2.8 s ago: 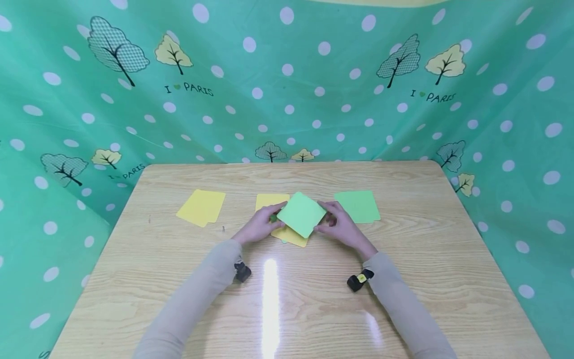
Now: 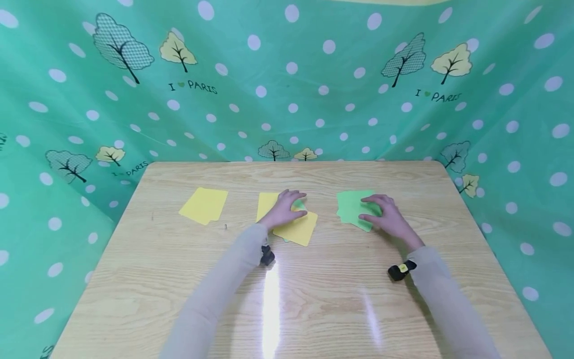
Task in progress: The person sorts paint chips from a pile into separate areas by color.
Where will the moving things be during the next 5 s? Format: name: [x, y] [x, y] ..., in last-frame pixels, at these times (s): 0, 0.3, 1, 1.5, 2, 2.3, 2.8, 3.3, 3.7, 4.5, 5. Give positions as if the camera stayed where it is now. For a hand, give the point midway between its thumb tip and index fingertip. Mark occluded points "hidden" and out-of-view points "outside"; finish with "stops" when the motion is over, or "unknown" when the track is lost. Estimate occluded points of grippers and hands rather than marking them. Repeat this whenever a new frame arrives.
yellow square paint chip: [296, 226] [296, 226] [296, 226] [293, 224] [296, 218] [296, 216] [292, 210] [279, 204] [269, 202] [236, 199] [209, 199]
left hand: [303, 204] [292, 208] [277, 223] [277, 223] [279, 219] [279, 216] [275, 209] [260, 204] [248, 202] [214, 200] [185, 201]
right hand: [359, 210] [344, 212] [322, 224] [311, 230] [310, 223] [310, 219] [307, 214] [294, 209] [284, 206] [259, 204] [268, 212]

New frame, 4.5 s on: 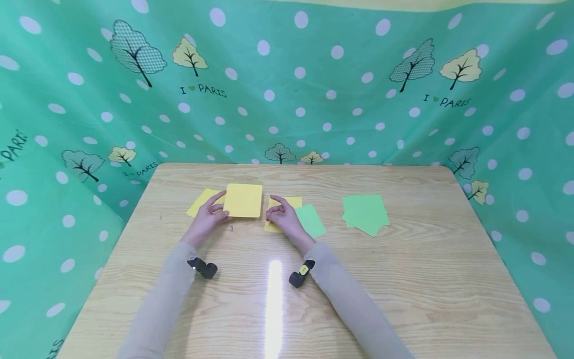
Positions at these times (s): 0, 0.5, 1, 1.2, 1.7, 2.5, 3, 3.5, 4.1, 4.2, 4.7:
yellow square paint chip: [243, 200] [216, 200] [210, 203] stops
green square paint chip: [309, 222] [309, 222] [309, 222] [309, 222] [309, 222] [309, 222] [301, 227] [297, 222] [296, 217] [297, 217] [299, 214]
left hand: [221, 202] [193, 202] [185, 207] [182, 205] [187, 205] [259, 224] [275, 223] [275, 217] stops
right hand: [265, 206] [275, 214] [297, 218] [304, 219] [307, 220] [307, 222] [307, 220] [308, 219] [311, 218] stops

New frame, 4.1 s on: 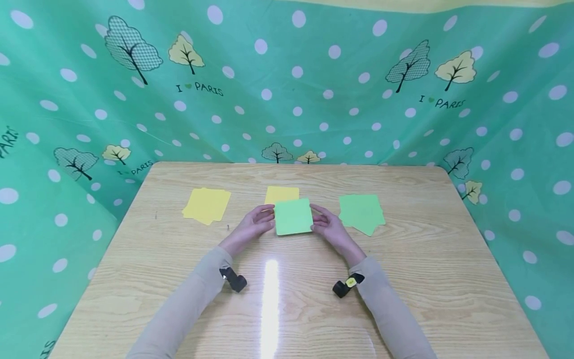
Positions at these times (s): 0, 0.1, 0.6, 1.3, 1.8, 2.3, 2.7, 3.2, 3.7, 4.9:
green square paint chip: [293, 216] [294, 216] [296, 213] [308, 209] [323, 211] [337, 210] [350, 210] [360, 211] stops
left hand: [270, 215] [270, 215] [274, 215] [286, 211] [301, 211] [316, 210] [329, 210] [340, 211] [331, 208] [279, 202]
right hand: [308, 218] [309, 216] [310, 216] [323, 211] [338, 214] [353, 213] [365, 214] [377, 214] [378, 215] [322, 210]

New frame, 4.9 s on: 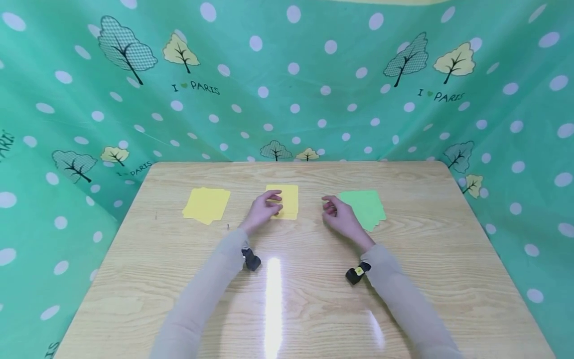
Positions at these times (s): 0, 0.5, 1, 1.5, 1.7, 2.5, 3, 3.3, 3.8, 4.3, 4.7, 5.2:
yellow square paint chip: [283, 199] [283, 199] [283, 199] [285, 198] [286, 199] [273, 199] [249, 201] [233, 199] [206, 200] [202, 200] stops
left hand: [278, 200] [268, 200] [267, 199] [269, 198] [268, 199] [252, 203] [227, 203] [210, 201] [184, 201] [178, 200] [184, 197] [233, 197]
right hand: [321, 207] [300, 205] [292, 204] [293, 201] [295, 201] [286, 202] [260, 205] [246, 205] [254, 212] [286, 207] [295, 204] [299, 201]

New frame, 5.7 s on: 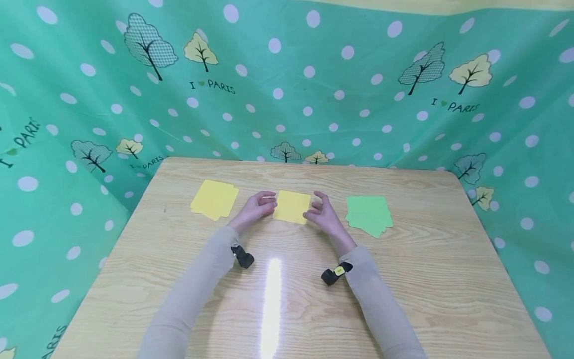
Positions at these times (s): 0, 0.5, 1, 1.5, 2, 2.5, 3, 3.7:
yellow square paint chip: [292, 207] [293, 207] [291, 202] [283, 201] [263, 200] [241, 197] [223, 197] [216, 200]
left hand: [271, 200] [273, 200] [270, 203] [261, 203] [240, 203] [217, 201] [199, 200] [188, 199]
right hand: [307, 204] [304, 204] [303, 206] [295, 208] [275, 206] [253, 204] [235, 205] [249, 203]

